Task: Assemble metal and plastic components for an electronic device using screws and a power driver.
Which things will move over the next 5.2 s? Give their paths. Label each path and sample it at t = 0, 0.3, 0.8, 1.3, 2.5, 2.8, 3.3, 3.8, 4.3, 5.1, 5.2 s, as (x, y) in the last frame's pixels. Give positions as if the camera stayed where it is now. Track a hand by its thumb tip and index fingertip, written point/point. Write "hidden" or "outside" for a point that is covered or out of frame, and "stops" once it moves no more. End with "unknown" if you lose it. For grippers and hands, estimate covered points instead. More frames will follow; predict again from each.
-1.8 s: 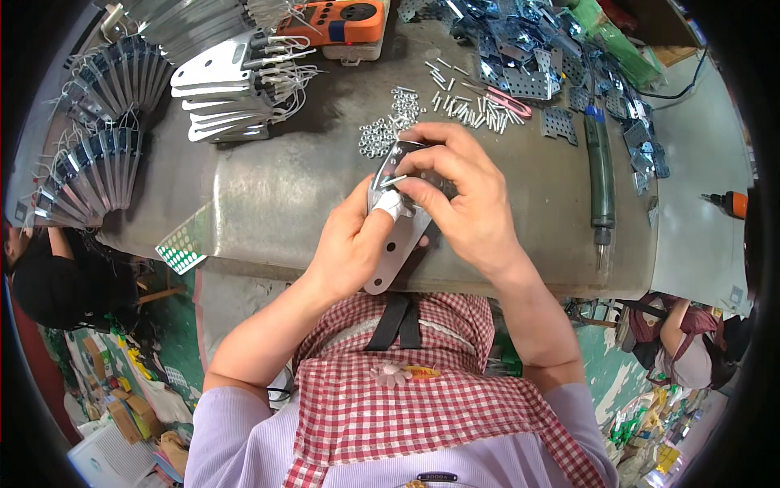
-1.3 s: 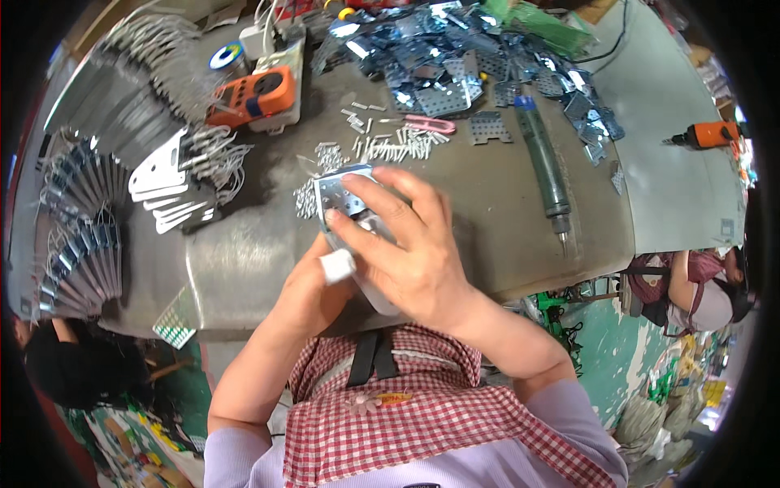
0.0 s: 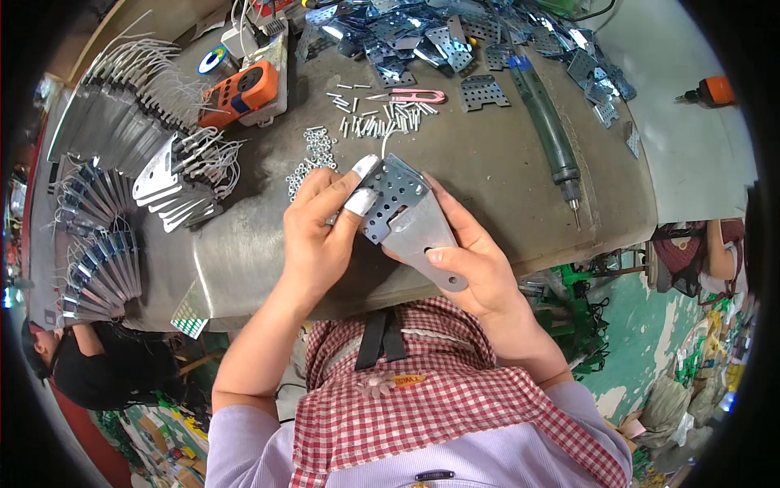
dark green electric screwdriver: (546, 126) (546, 126) (546, 126) (564, 135) (516, 223) (515, 223) (512, 224) (509, 223) stops
tapered metal heating plate with white wires: (418, 226) (416, 222) (408, 224) (383, 256) stops
perforated blue metal bracket: (391, 195) (390, 195) (390, 195) (373, 226) (374, 225) (374, 224) (371, 227) (371, 227) (377, 225) (366, 228) (365, 229)
left hand: (361, 202)/(363, 177) (353, 201)/(361, 171) (396, 219)/(387, 217) (369, 245)/(367, 255) (371, 245)/(369, 252) (371, 245)/(370, 250) (314, 230)/(312, 215) (352, 250)/(336, 238) (373, 262)/(362, 250) (370, 263)/(359, 238) (372, 266)/(360, 241)
right hand: (433, 255)/(416, 182) (438, 257)/(425, 174) (409, 266)/(411, 205) (559, 140)/(556, 109) (581, 205)/(557, 178) unknown

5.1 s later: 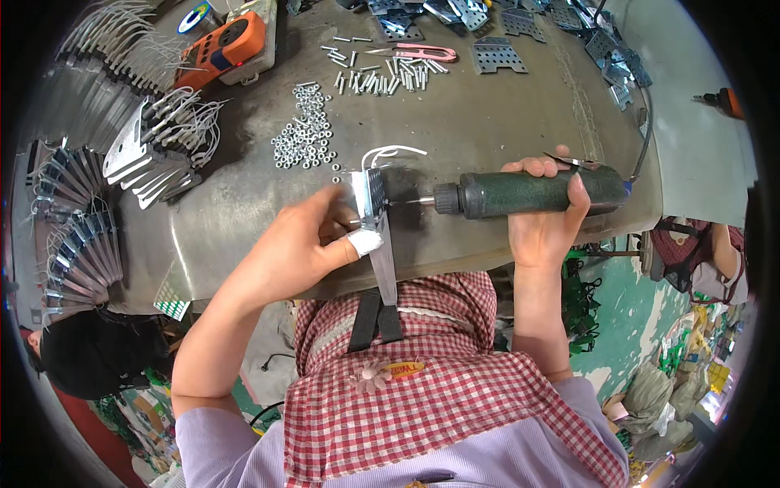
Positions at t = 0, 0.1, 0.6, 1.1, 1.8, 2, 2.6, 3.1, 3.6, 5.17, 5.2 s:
dark green electric screwdriver: (519, 194) (517, 195) (518, 194) (526, 201) (526, 199) (522, 199) (524, 200) (524, 192) (586, 121) (590, 100) (590, 100)
tapered metal heating plate with white wires: (379, 234) (380, 235) (381, 233) (385, 200) (384, 197) (384, 197) (378, 198) (376, 199) (374, 196) hidden hidden
tapered metal heating plate with white wires: (128, 144) (128, 144) (128, 144) (128, 144) (128, 144) (128, 144) (128, 144) (128, 144) (128, 144) (346, 254) (337, 246)
perforated blue metal bracket: (362, 198) (361, 199) (364, 196) (387, 241) (384, 240) (384, 240) (380, 241) (379, 245) (377, 237) hidden hidden
left hand: (367, 238)/(353, 209) (369, 242)/(354, 212) (367, 240)/(357, 212) (352, 258)/(370, 212) (328, 196)/(341, 180) (353, 217)/(335, 201) (362, 219)/(361, 214) (384, 231)/(364, 227) (368, 205)/(374, 172) (326, 231)/(351, 208) (335, 232)/(355, 208)
right hand: (583, 181)/(563, 149) (574, 180)/(556, 148) (576, 178)/(559, 150) (593, 191)/(570, 158) (590, 189)/(568, 157) (589, 185)/(567, 155) (592, 185)/(571, 158) (593, 179)/(574, 147) (598, 81)/(589, 81) (383, 196)/(385, 180) (382, 190)/(385, 173)

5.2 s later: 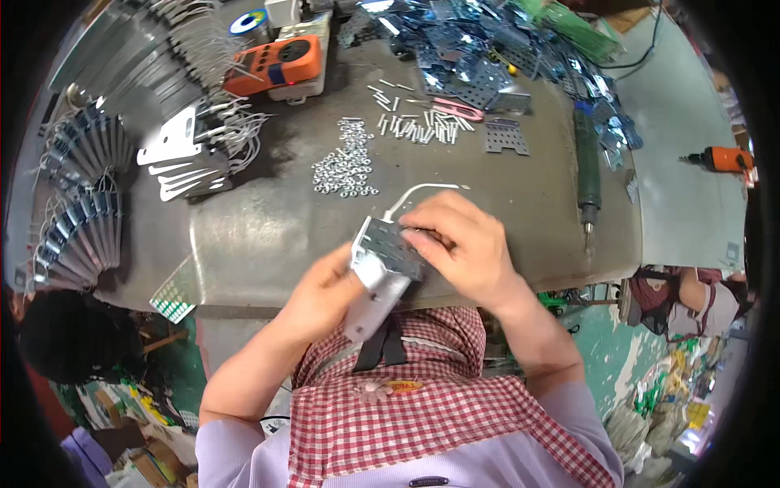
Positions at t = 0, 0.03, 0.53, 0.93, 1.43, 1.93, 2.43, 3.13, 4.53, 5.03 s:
tapered metal heating plate with white wires: (380, 278) (372, 270) (352, 225) (361, 226) (349, 211) (397, 241) (409, 245) (478, 192) (438, 235) (409, 247)
perforated blue metal bracket: (505, 135) (505, 135) (505, 135) (505, 135) (505, 135) (505, 135) (505, 135) (505, 135) (426, 201) (404, 208)
perforated blue metal bracket: (392, 248) (383, 241) (356, 182) (369, 187) (349, 164) (405, 182) (425, 181) (484, 153) hidden (414, 209)
small silver screw: hidden hidden (446, 145) (388, 205) hidden hidden hidden hidden hidden hidden
small silver screw: hidden hidden hidden hidden hidden (401, 203) (418, 203) hidden hidden hidden
left hand: (364, 256)/(382, 239) (371, 258)/(385, 239) (342, 200)/(364, 200) (361, 216)/(366, 207) (335, 193)/(351, 177) (391, 229)/(408, 204) (406, 236)/(422, 206) (502, 239)/(477, 187) (406, 210)/(398, 179) (402, 230)/(397, 239)
right hand: (419, 232)/(424, 219) (418, 227)/(423, 213) (461, 150)/(461, 141) (406, 215)/(411, 202) (437, 151)/(437, 133) (412, 211)/(418, 196) (425, 215)/(432, 202) (464, 236)/(480, 180) (449, 273)/(454, 199) (581, 174)/(596, 144)

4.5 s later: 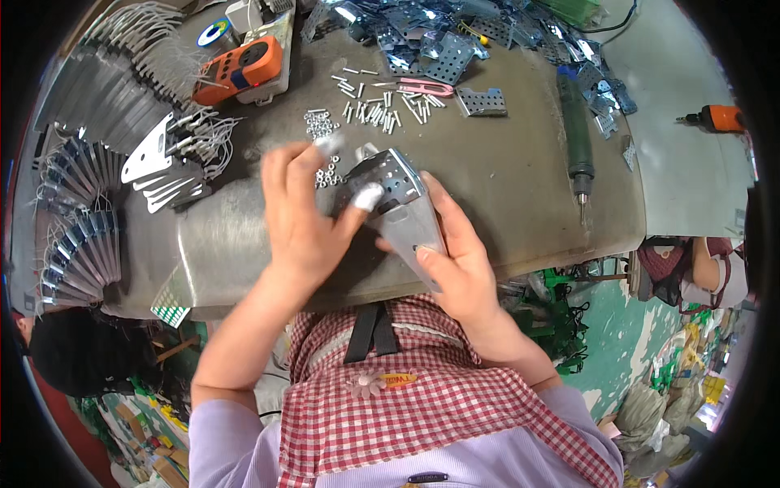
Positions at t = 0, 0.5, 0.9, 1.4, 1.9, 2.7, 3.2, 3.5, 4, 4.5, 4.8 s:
dark green electric screwdriver: (576, 134) (573, 129) (512, 199) (516, 213) (516, 214) (490, 218) (518, 216) (529, 215) (527, 215) (518, 211) (515, 217)
tapered metal heating plate with white wires: (408, 217) (381, 232) (383, 248) (381, 248) (384, 244) (347, 248) (377, 246) (385, 245) stops
perforated blue metal bracket: (388, 183) (369, 193) (376, 212) (374, 213) (375, 209) (335, 217) (364, 208) (377, 209) (382, 207) (384, 204) (376, 209)
perforated blue metal bracket: hidden (379, 193) (386, 210) (385, 211) (386, 207) (384, 206) (382, 206) (391, 208) (397, 206) (397, 205) (390, 207)
left hand: (369, 195)/(352, 164) (368, 215)/(365, 225) (373, 236)/(367, 242) (374, 236)/(368, 243) (375, 235)/(361, 231) (280, 230)/(271, 219) (327, 232)/(315, 216) (348, 241)/(334, 224) (366, 236)/(355, 221) (370, 239)/(368, 214) (371, 239)/(365, 222)
right hand: (420, 256)/(421, 178) (569, 139)/(582, 107) (546, 172)/(521, 155) (579, 195)/(557, 168) (576, 197)/(555, 172) (540, 193)/(520, 170) (577, 195)/(556, 168) (589, 202)/(568, 173) (585, 202)/(567, 175) (574, 196)/(554, 174) (572, 202)/(552, 182)

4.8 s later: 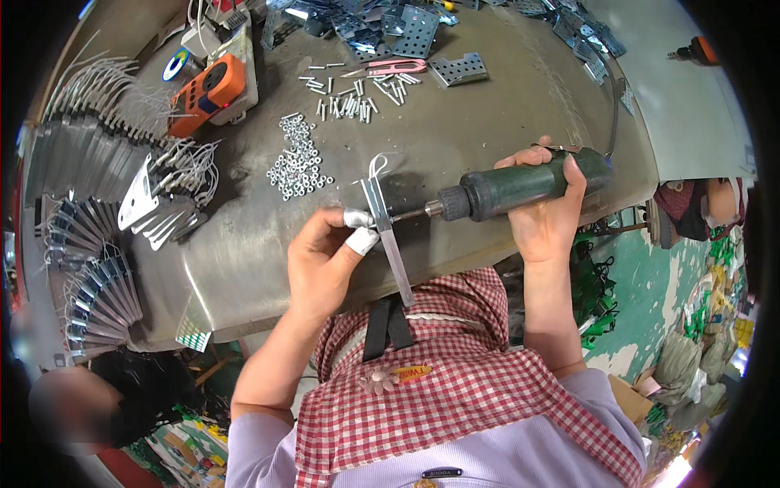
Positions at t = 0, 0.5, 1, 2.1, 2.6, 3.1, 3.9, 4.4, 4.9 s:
dark green electric screwdriver: (517, 187) (514, 186) (513, 185) (513, 183) (531, 181) (527, 182) (530, 178) (522, 176) (520, 188)
tapered metal heating plate with white wires: (386, 238) (387, 240) (389, 240) (389, 239) (402, 235) (399, 239) (394, 239) (392, 239) (376, 217)
perforated blue metal bracket: (369, 204) (365, 207) (365, 208) (369, 206) (390, 201) (383, 203) (374, 202) (377, 200) (380, 254)
perforated blue metal bracket: (381, 200) (377, 203) (379, 205) (379, 203) (403, 198) (394, 200) (388, 197) (392, 196) (393, 252)
left hand: (368, 237)/(359, 220) (371, 242)/(362, 230) (359, 235)/(352, 226) (344, 239)/(354, 227) (400, 238)/(378, 215) (394, 239)/(377, 211) (387, 239)/(378, 216) (393, 242)/(383, 219) (407, 283)/(358, 207)
right hand: (574, 161)/(550, 142) (574, 159)/(550, 139) (577, 159)/(551, 138) (569, 154)/(546, 138) (587, 160)/(565, 134) (584, 158)/(561, 132) (577, 156)/(559, 133) (566, 150)/(550, 131) (575, 162)/(549, 139)

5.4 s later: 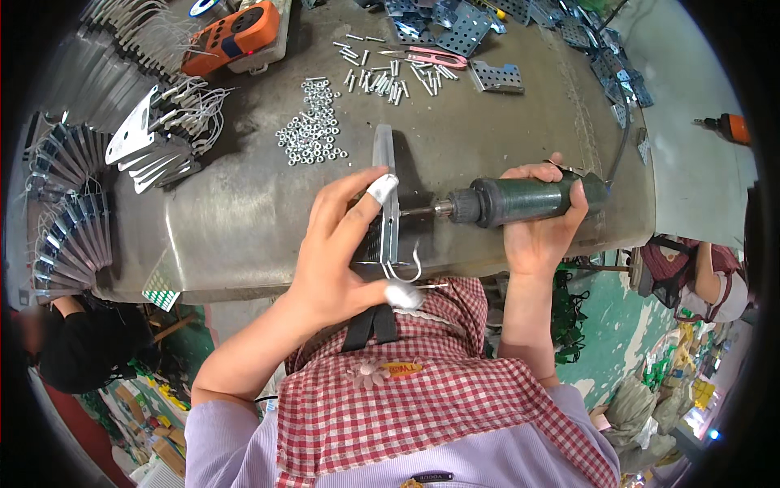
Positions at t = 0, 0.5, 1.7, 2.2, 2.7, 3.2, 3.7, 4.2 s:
dark green electric screwdriver: (524, 200) (520, 201) (525, 201) (524, 202) (524, 201) (523, 200) (531, 193) (531, 91)
tapered metal heating plate with white wires: (388, 198) (384, 197) (388, 194) (387, 196) (386, 197) (381, 200) (389, 199) (404, 191)
perforated blue metal bracket: (384, 238) (377, 238) (389, 238) (388, 239) (390, 242) (387, 257) (396, 247) (427, 209)
perforated blue metal bracket: (396, 237) (392, 237) (401, 237) (399, 237) (399, 240) (396, 256) (406, 246) hidden
left hand: (418, 279)/(389, 180) (327, 177)/(343, 164) (374, 228)/(368, 202) (361, 224)/(356, 210) (375, 223)/(363, 219) (388, 239)/(347, 227) (398, 241)/(381, 232) (352, 201)/(345, 185)
right hand: (582, 189)/(562, 160) (581, 188)/(559, 160) (585, 191)/(563, 164) (586, 191)/(566, 165) (586, 187)/(564, 162) (590, 191)/(574, 157) (591, 184)/(573, 153) (536, 94)/(539, 78)

